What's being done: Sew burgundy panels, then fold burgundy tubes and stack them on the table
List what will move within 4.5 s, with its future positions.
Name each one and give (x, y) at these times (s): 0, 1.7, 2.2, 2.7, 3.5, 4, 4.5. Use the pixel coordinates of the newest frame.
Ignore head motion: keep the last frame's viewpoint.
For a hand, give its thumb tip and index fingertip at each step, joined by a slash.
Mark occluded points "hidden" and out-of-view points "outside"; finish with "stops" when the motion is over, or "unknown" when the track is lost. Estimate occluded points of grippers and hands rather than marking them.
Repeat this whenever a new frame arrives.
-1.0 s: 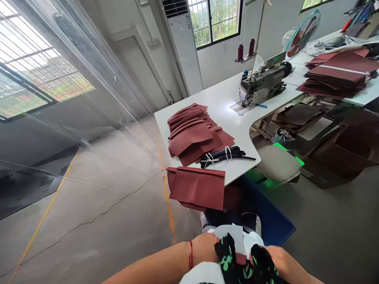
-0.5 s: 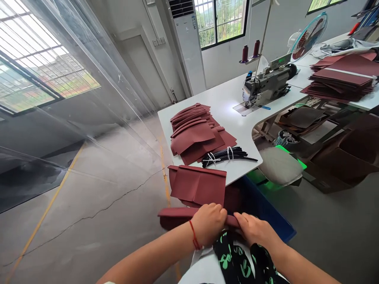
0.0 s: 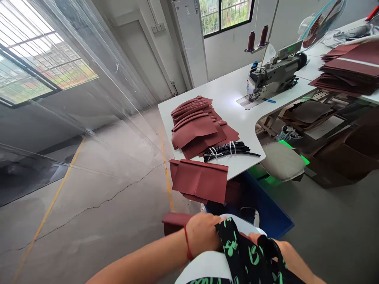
burgundy panel with tube edge: (237, 235) (240, 221) (240, 236) (247, 246) (198, 123) (193, 128) (193, 128)
thin black rod: hidden hidden hidden hidden (239, 150) (257, 155) (279, 203)
left hand: (223, 242)/(220, 239) (181, 222)/(177, 219) (219, 243)/(224, 230) (221, 250)/(219, 236) (192, 129)/(189, 121) (204, 164)/(208, 160) (198, 171)/(197, 171)
right hand: (251, 246)/(243, 247) (289, 206)/(281, 206) (264, 251)/(258, 252) (268, 255)/(266, 261) (248, 157)/(249, 156) (273, 161)/(273, 163) (281, 209)/(275, 202)

